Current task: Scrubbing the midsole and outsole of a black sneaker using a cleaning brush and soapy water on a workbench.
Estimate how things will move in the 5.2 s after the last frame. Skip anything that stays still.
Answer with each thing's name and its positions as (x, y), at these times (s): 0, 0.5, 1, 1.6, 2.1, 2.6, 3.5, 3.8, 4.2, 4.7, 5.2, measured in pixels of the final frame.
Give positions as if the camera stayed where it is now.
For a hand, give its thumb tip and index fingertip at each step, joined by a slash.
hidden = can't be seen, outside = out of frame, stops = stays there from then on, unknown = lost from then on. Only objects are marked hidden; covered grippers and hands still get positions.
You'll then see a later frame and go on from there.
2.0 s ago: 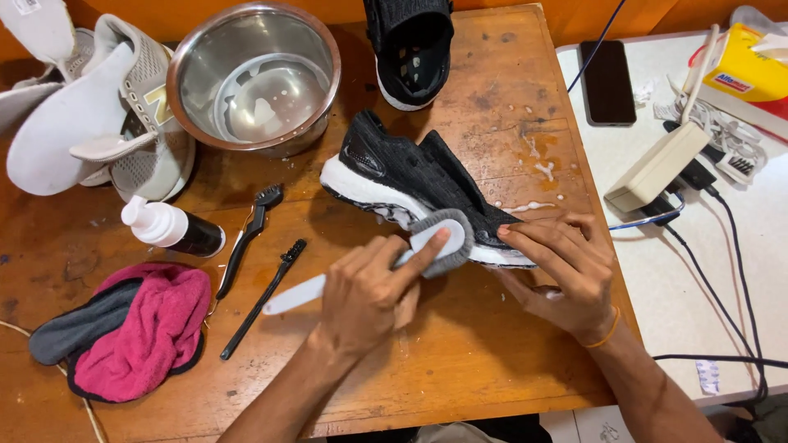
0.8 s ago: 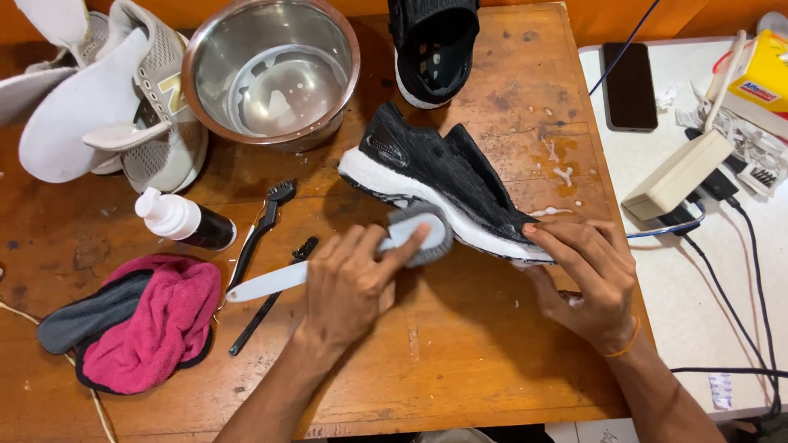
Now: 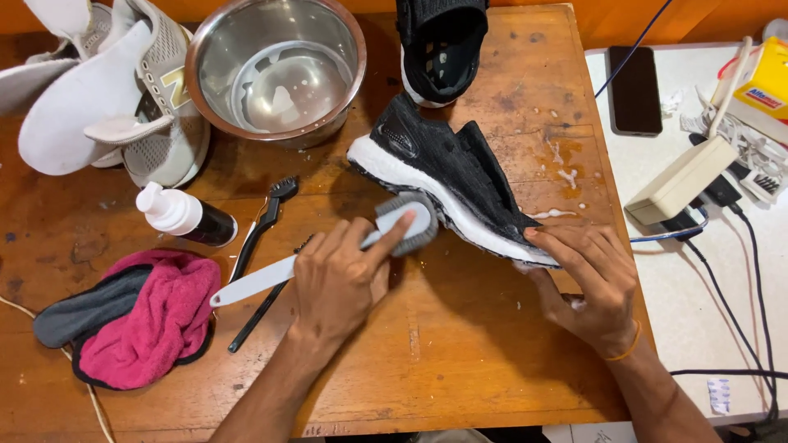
black sneaker with white midsole: (447, 181) (448, 180) (450, 183) (450, 188) (450, 186) (450, 184) (452, 184) (449, 172) (479, 218) (486, 193) (487, 192)
light grey long-handled scrub brush: (330, 255) (336, 249) (349, 254) (339, 245) (360, 251) (382, 261) (371, 242) (424, 211) (404, 130) (349, 121) (359, 118)
left hand: (384, 254)/(408, 222) (380, 241)/(407, 213) (384, 242)/(420, 212) (373, 236)/(404, 195) (395, 241)/(427, 204) (423, 261)/(462, 236) (399, 247)/(444, 224) (499, 277)/(520, 212) (510, 222)/(536, 130) (458, 194)/(476, 160) (468, 195)/(479, 139)
right hand: (523, 257)/(525, 233) (524, 258)/(525, 233) (527, 254)/(532, 229) (522, 259)/(528, 238) (518, 260)/(524, 241) (516, 263)/(523, 244) (519, 259)/(539, 236) (509, 267)/(548, 236) (515, 259)/(554, 227) (516, 257)/(553, 231) (521, 253)/(556, 228)

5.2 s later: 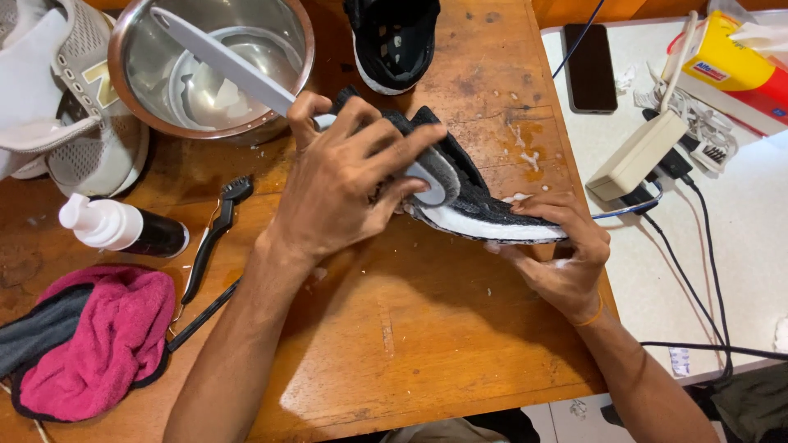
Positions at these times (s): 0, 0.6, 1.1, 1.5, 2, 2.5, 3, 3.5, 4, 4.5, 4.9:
black sneaker with white midsole: (449, 182) (443, 175) (449, 174) (445, 171) (442, 170) (443, 165) (433, 149) (425, 150) (443, 165) (426, 171) (425, 168)
light grey long-handled scrub brush: (308, 111) (290, 111) (307, 118) (281, 115) (259, 106) (322, 135) (365, 169) (394, 191) (272, 179) (266, 226) (288, 247)
left hand: (430, 186)/(436, 128) (402, 167)/(408, 140) (418, 178)/(427, 156) (389, 162)/(399, 137) (377, 154)/(387, 125) (426, 192)/(441, 166) (473, 205)/(478, 175) (506, 217)/(521, 197) (381, 170)/(349, 105) (332, 184)/(266, 133) (378, 200)/(363, 151)
right hand: (487, 242)/(519, 215) (490, 236)/(522, 205) (491, 238)/(524, 207) (490, 236)/(523, 207) (491, 235)/(525, 206) (488, 237)/(522, 206) (486, 242)/(537, 193) (490, 245)/(561, 184) (500, 230)/(534, 200) (487, 243)/(519, 221) (490, 238)/(521, 216)

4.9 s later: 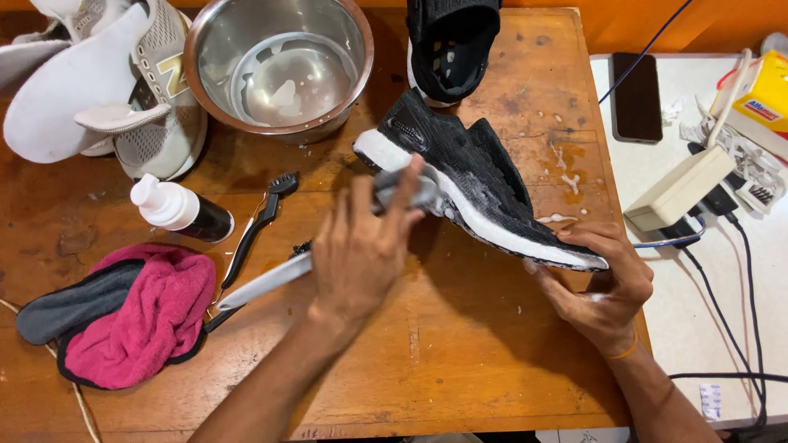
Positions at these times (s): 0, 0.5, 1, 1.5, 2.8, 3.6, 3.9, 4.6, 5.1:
light grey long-handled scrub brush: (332, 246) (288, 222) (313, 222) (297, 221) (343, 253) (338, 242) (348, 253) (340, 208) (338, 212)
left hand: (420, 209)/(416, 161) (346, 175)/(372, 141) (371, 191)/(334, 136) (342, 179)/(336, 135) (386, 237)/(409, 187) (366, 225)/(392, 177) (402, 243)/(422, 197) (430, 196)/(368, 129) (427, 213)/(359, 134)
right hand: (530, 257)/(566, 238) (527, 258)/(566, 237) (526, 260)/(563, 235) (560, 243)/(581, 221) (542, 249)/(563, 222) stops

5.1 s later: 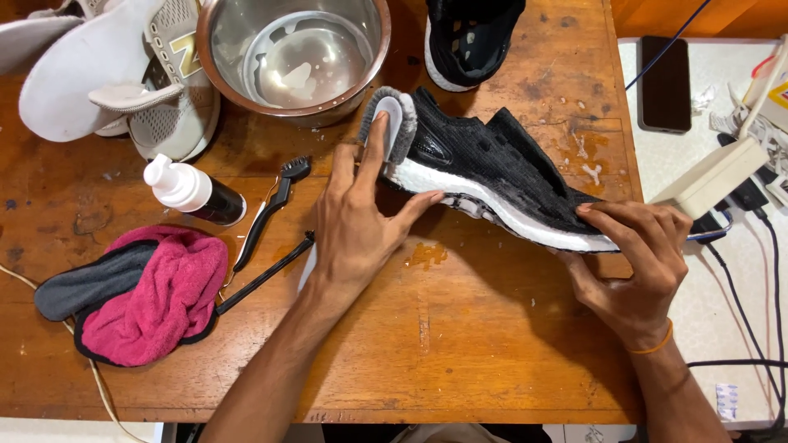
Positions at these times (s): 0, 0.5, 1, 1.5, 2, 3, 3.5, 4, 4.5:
black sneaker with white midsole: (496, 172) (492, 168) (516, 169) (507, 178) (542, 174) (522, 180) stops
light grey long-handled scrub brush: (352, 194) (314, 185) (298, 203) (313, 204) (383, 245) (375, 254) (374, 238) (368, 228) (383, 237)
left hand: (442, 197)/(375, 113) (375, 179)/(328, 110) (326, 178)/(329, 115) (346, 183)/(358, 128) (423, 247)/(450, 222) (425, 289)/(482, 270) (410, 254)/(450, 235) (410, 242)/(453, 211) (422, 257)/(463, 234)
right hand: (564, 238)/(584, 211) (567, 232)/(582, 213) (591, 190)/(583, 180) (444, 263)/(462, 207) (534, 225)/(573, 202) (525, 273)/(564, 277) (538, 282)/(579, 287) (533, 280)/(568, 282) (529, 284)/(567, 287)

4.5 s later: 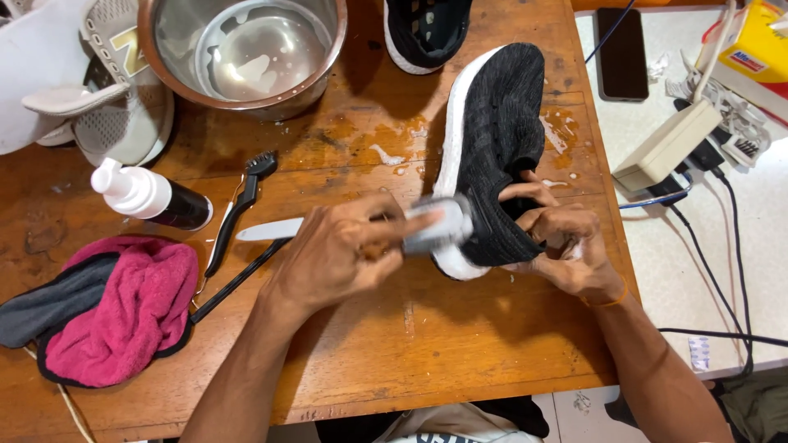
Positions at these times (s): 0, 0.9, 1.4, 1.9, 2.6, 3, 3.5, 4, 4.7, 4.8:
black sneaker with white midsole: (492, 160) (473, 174) (508, 173) (558, 182) (474, 139) (439, 149) (459, 174) (481, 201) (464, 209) (467, 213)
light grey long-handled scrub brush: (357, 228) (315, 212) (321, 215) (331, 214) (352, 211) (338, 211) (355, 237) (308, 141) (333, 166) (309, 134)
left hand: (399, 245)/(437, 217) (352, 200)/(368, 140) (363, 206)/(381, 152) (369, 205)/(391, 156) (387, 214)/(393, 165) (377, 218)/(381, 161) (394, 242)/(409, 188) (402, 145)/(412, 69) (407, 144)/(458, 116) (364, 112)/(428, 53)
right hand: (506, 261)/(544, 260) (455, 253)/(488, 182) (532, 231)/(537, 190) (605, 206)/(582, 179) (512, 223)/(508, 197) (525, 200)/(464, 170) (496, 226)/(459, 181) (506, 229)/(465, 178) (503, 247)/(464, 202) (503, 250)/(464, 202)

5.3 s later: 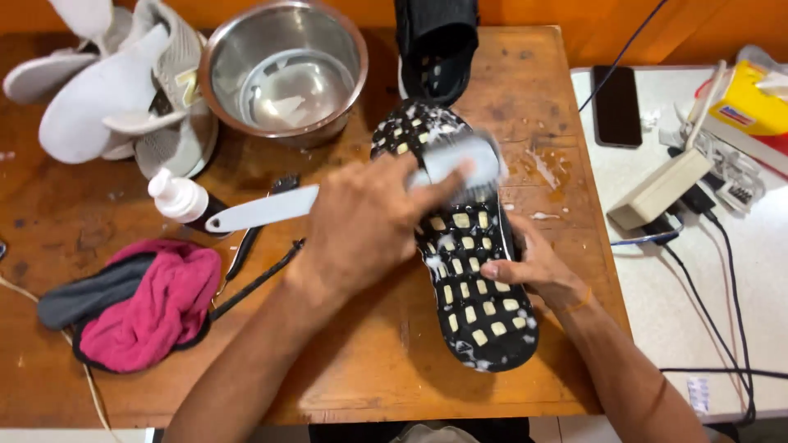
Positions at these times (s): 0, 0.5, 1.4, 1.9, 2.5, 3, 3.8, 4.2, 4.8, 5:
black sneaker with white midsole: (461, 236) (466, 235) (490, 243) (486, 241) (485, 233) (481, 240) (469, 246) (460, 254) stops
light grey long-handled scrub brush: (357, 193) (325, 163) (319, 230) (354, 268) (238, 111) (231, 83) (201, 95) (205, 171) (226, 163) (228, 162)
left hand: (418, 183)/(480, 157) (363, 152)/(340, 75) (349, 223)/(394, 189) (398, 249)/(438, 202) (273, 95)/(290, 81) (284, 94)/(278, 68) (268, 104)/(261, 110) (243, 156)/(243, 108) (246, 186)/(235, 112) (249, 192)/(236, 116)
right hand: (490, 270)/(465, 228) (513, 266)/(477, 231) (531, 251)/(484, 202) (517, 240)/(478, 190) (519, 231)/(480, 183) (513, 238)/(478, 188) (498, 245)/(462, 197) (488, 253)/(455, 206) (490, 250)/(458, 201) (489, 251)/(456, 200)

